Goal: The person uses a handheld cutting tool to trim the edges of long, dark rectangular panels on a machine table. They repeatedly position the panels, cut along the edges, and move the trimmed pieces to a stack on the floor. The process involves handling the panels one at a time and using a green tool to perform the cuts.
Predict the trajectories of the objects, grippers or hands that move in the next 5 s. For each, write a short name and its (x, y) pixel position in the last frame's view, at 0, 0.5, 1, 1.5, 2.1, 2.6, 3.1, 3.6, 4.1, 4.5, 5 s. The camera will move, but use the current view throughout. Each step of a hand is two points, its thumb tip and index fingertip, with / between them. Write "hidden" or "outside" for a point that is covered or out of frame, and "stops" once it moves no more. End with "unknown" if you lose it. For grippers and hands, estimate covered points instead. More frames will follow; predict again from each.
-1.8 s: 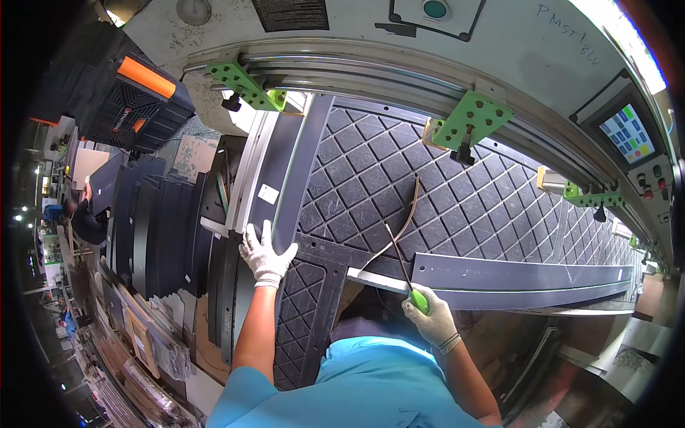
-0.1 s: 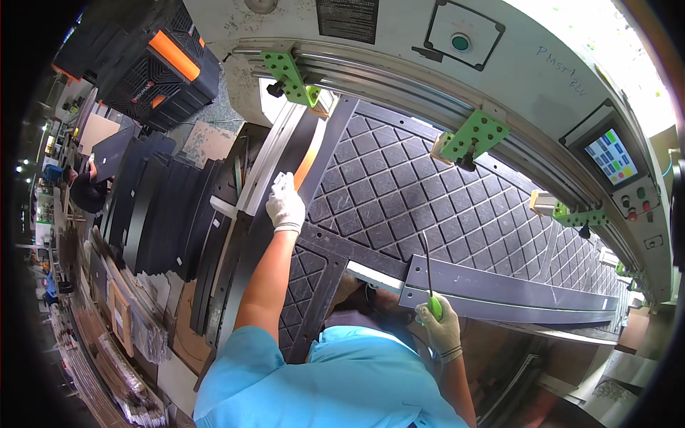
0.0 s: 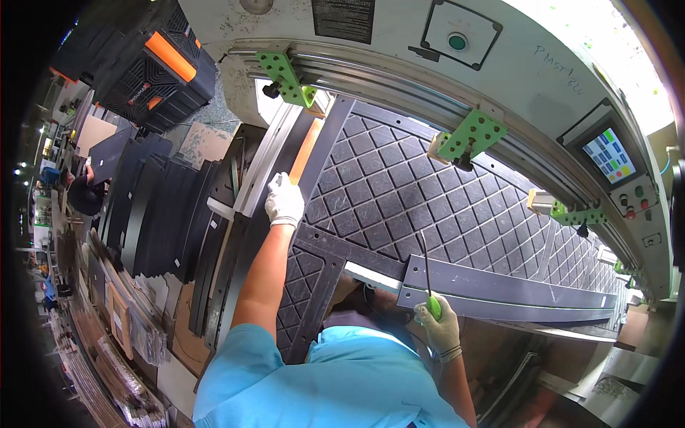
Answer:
green air blow gun: (432, 304) (433, 305) (433, 305) (432, 303) (456, 248) (467, 170) (428, 252) (395, 285) (418, 320) (423, 326) (411, 341)
thin brown strip: (303, 157) (314, 146) (316, 139) (319, 133) (321, 131) (321, 129) (321, 133) (314, 143) stops
left hand: (295, 187)/(283, 170) (307, 177)/(298, 156) (306, 166)/(302, 156) (310, 157)/(308, 147) (312, 152)/(310, 143) (313, 153)/(311, 144) (315, 155)/(311, 144) (300, 248)/(285, 231) (284, 319)/(264, 305) (284, 314)/(263, 297) (278, 315)/(264, 299)
right hand: (420, 308)/(424, 294) (421, 308)/(425, 295) (421, 307)/(425, 294) (419, 305)/(424, 292) (445, 253)/(462, 218) (460, 171)/(472, 129) (416, 261)/(423, 232) (384, 291)/(392, 272) (410, 327)/(416, 310) (415, 333)/(421, 322) (403, 348)/(409, 335)

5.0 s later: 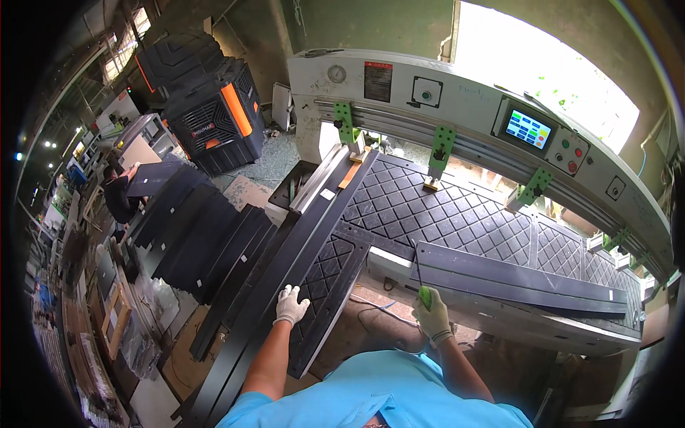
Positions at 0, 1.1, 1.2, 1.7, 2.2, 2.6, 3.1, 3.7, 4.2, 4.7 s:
green air blow gun: (425, 294) (412, 320) (413, 320) (407, 304) (407, 290) stops
left hand: (306, 300)/(295, 286) (295, 321)/(281, 304) stops
right hand: (419, 301)/(423, 291) (403, 323)/(410, 313) (404, 324)/(411, 314) (400, 309)/(404, 298) (398, 296)/(405, 285) (399, 292)/(405, 283) stops

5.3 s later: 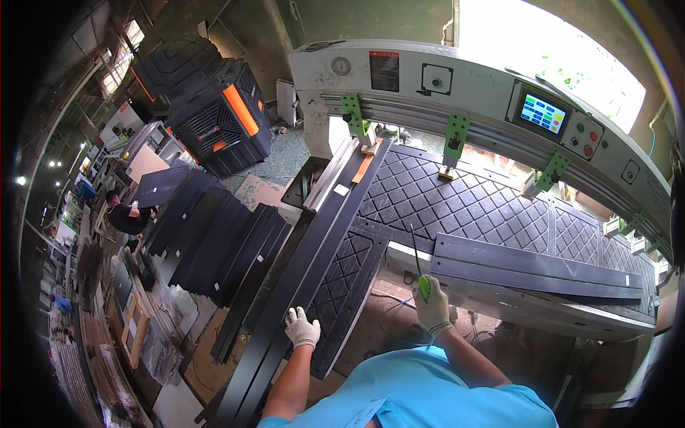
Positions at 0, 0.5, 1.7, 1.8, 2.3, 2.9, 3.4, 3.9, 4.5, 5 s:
green air blow gun: (424, 286) (445, 283) (435, 264) (443, 264) (435, 276) (447, 285) (388, 288) (375, 221) (375, 197) (387, 208)
thin brown strip: (364, 167) (364, 167) (404, 181) (430, 193) (432, 233) (431, 240) (436, 247) stops
long dark grooved panel with white label: (296, 279) (296, 279) (296, 279) (296, 279) (296, 279) (296, 279) (296, 279) (304, 292) (300, 319) (304, 324)
left hand: (314, 321)/(298, 308) (345, 256)/(332, 238) (418, 212)/(415, 197) (424, 230)/(422, 217) (414, 271)/(415, 255) (412, 270)/(413, 256) (353, 279)/(340, 268) (317, 291)/(296, 275) (310, 326)/(288, 310) (312, 323)/(290, 308)
right hand: (415, 290)/(424, 277) (437, 288)/(444, 276) (429, 269)/(432, 257) (435, 270)/(438, 257) (429, 281)/(431, 271) (444, 280)/(441, 276) (386, 292)/(390, 282) (369, 223)/(380, 220) (369, 199)/(380, 199) (381, 212)/(388, 212)

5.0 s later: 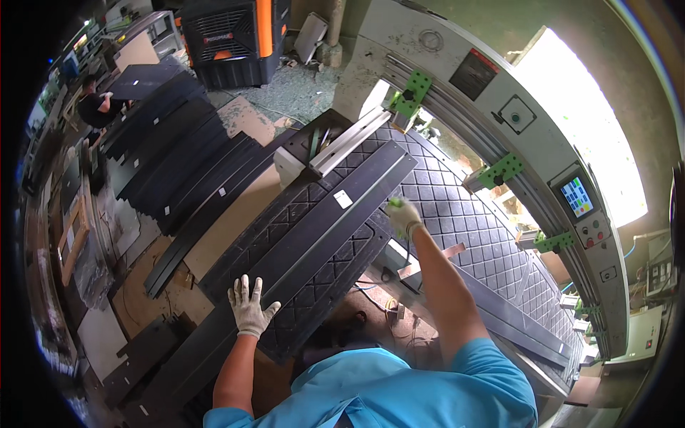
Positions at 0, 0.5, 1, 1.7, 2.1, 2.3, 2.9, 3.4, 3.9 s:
green air blow gun: (395, 202) (420, 238) (321, 311) (310, 320) (299, 327) (317, 359) (279, 328) (124, 332) hidden
long dark grooved panel with white label: (260, 292) (233, 320) (221, 342) (198, 371) (205, 356) (201, 360) (226, 352) (77, 334) hidden
left hand: (281, 303)/(257, 279) (276, 305)/(255, 282) (260, 335)/(238, 325) (210, 360)/(192, 355) (200, 336)/(199, 337) (202, 340)/(202, 343) (182, 379)/(176, 382) (84, 370)/(78, 370) unknown
right hand: (388, 204)/(392, 205) (411, 239)/(410, 230) (322, 323)/(315, 316) (300, 327)/(296, 319) (294, 333)/(293, 321) (310, 340)/(307, 340) (267, 323)/(269, 317) (108, 326)/(101, 297) unknown

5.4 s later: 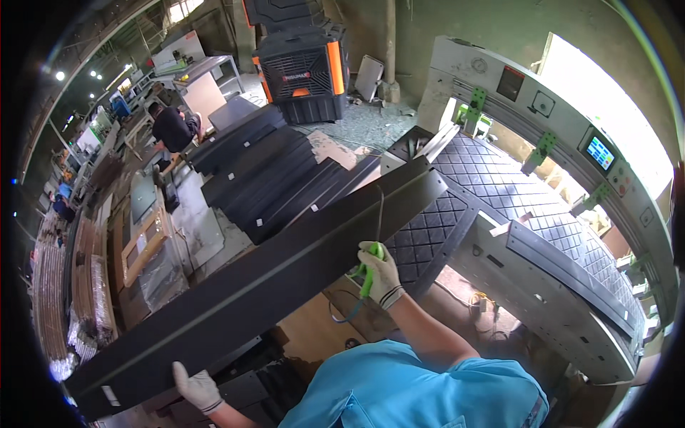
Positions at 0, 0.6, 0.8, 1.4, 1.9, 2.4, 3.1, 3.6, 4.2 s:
green air blow gun: (372, 260) (433, 229) (434, 229) (463, 241) (431, 222) (429, 219) (433, 209) (438, 204) (438, 203)
long dark grooved panel with white label: (268, 287) (340, 297) (349, 291) (352, 282) (365, 271) (363, 265) (371, 248) (373, 241) (372, 238)
left hand: (173, 366)/(174, 351) (313, 343)/(309, 333) (330, 340)/(326, 331) (337, 317)/(332, 310) (340, 312)/(341, 305) (308, 334)/(318, 330) (328, 312)/(337, 316) (333, 306)/(342, 309) (330, 305)/(339, 309)
right hand: (359, 253)/(360, 245) (424, 221)/(424, 219) (430, 218)/(430, 220) (455, 248)/(453, 240) (423, 226)/(424, 223) (421, 218)/(424, 216) (428, 205)/(432, 201) (432, 199)/(438, 194) (432, 196)/(436, 196)

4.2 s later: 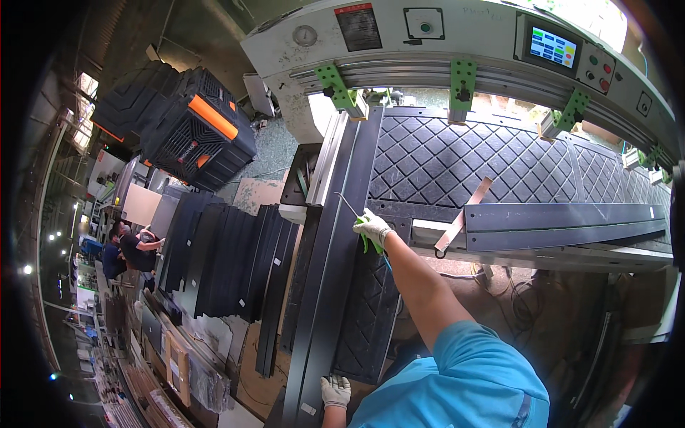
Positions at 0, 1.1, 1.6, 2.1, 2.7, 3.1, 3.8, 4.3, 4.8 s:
green air blow gun: (365, 229) (362, 227) (441, 287) (505, 277) (515, 264) (514, 253) (500, 233) (492, 235) (487, 235)
thin brown strip: (463, 215) (463, 215) (463, 215) (466, 210) (423, 195) (353, 179) (353, 156) (354, 141) (356, 138)
long dark grooved panel with white label: (326, 289) (321, 287) (315, 279) stops
left hand: (317, 377)/(329, 374) (314, 376)/(326, 374) (357, 355)/(357, 356) (451, 250)/(443, 233) (396, 214)/(397, 211) (350, 200)/(347, 199) (355, 180)/(344, 171) (356, 164)/(349, 158) (355, 157)/(350, 152)
right hand: (352, 227)/(359, 219) (348, 224)/(356, 218) (428, 283)/(430, 281) (500, 269)/(499, 266) (509, 255)/(508, 250) (505, 253)/(502, 248) (490, 232)/(488, 230) (483, 240)/(486, 232) (479, 239)/(481, 234)

